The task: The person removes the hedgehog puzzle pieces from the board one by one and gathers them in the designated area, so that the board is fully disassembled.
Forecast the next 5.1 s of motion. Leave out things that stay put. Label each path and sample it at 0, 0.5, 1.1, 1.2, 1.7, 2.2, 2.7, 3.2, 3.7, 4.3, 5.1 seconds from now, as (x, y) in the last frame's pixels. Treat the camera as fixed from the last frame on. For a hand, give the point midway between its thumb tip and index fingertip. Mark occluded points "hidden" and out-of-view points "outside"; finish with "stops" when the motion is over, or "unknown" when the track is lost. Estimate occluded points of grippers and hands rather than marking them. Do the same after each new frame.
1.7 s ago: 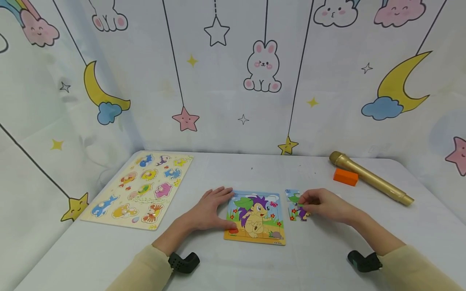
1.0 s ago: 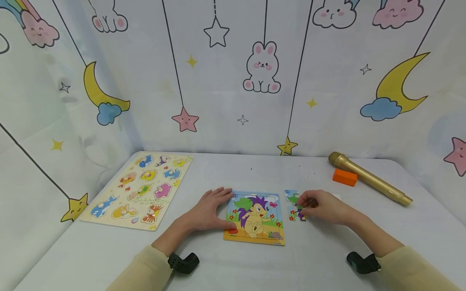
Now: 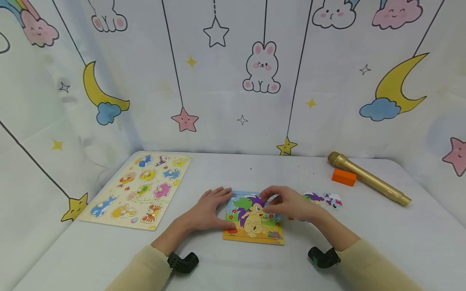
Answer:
puzzle piece with hedgehog's tan chest: (253, 216) (253, 216) (253, 216) (253, 216) (253, 213) (254, 213) (255, 211) (270, 206) (295, 213) (318, 217) (318, 218)
right hand: (263, 205) (255, 211) (255, 214) (255, 214) (255, 212) (255, 204) (258, 199) (273, 195) (297, 200) (319, 204) (319, 209)

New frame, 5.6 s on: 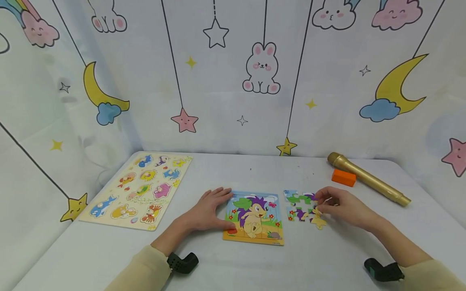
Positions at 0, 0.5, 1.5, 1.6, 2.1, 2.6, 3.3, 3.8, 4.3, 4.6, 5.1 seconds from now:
puzzle piece with hedgehog's snout and flower: (269, 215) (269, 215) (269, 215) (269, 215) (269, 215) (269, 215) (272, 214) (266, 217) (269, 212) (274, 209) (302, 208)
right hand: (317, 204) (300, 201) (270, 217) (270, 218) (269, 218) (268, 218) (267, 223) (267, 221) (272, 210) (278, 207) (304, 203)

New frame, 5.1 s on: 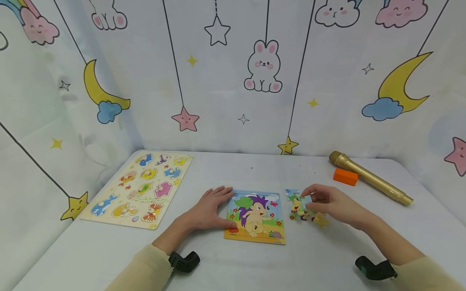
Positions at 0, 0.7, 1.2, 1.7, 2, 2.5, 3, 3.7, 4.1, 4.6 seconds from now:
puzzle piece with hedgehog's snout and flower: (304, 207) (336, 212) (342, 215) (341, 218) stops
right hand: (306, 202) (342, 209) (346, 214) (346, 216) (346, 216) (347, 215) (325, 199) (258, 208) (245, 217) (242, 222)

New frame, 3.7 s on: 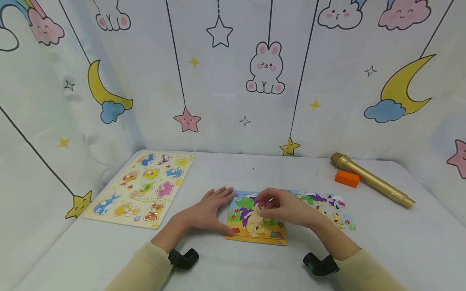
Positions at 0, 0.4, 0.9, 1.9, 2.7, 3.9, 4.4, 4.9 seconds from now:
corner puzzle piece with red apples: (238, 229) (238, 229) (238, 229) (237, 229) (237, 226) (266, 211) (291, 225) (301, 235)
right hand: (260, 208) (247, 218) (244, 222) (241, 224) (239, 217) (269, 201) (291, 214) (301, 224)

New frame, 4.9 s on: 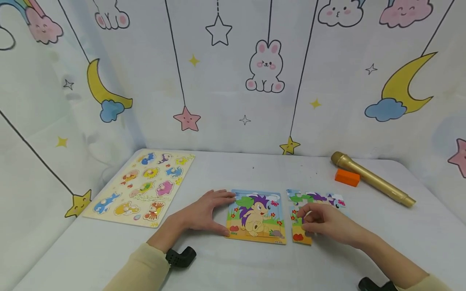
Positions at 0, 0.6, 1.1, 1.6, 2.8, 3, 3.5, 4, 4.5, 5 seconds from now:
puzzle piece with hedgehog's belly and feet: (256, 230) (256, 230) (256, 230) (256, 230) (256, 230) (256, 230) (255, 230) (255, 227) (256, 223) (262, 221)
right hand: (301, 223) (302, 226) (302, 224) (299, 207) (259, 225) (258, 226) (257, 232) (259, 227) (259, 222) (264, 219)

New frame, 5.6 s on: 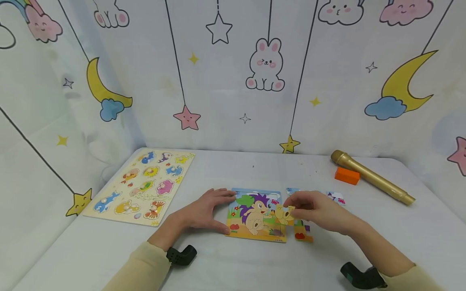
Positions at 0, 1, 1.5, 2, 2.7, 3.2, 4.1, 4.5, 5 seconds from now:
puzzle piece with hedgehog's belly and feet: (285, 215) (325, 233) (327, 235) (326, 235) (326, 235) (325, 239) stops
right hand: (289, 211) (328, 229) (330, 230) (330, 231) (331, 227) (324, 219) (275, 215) (270, 222) (269, 227)

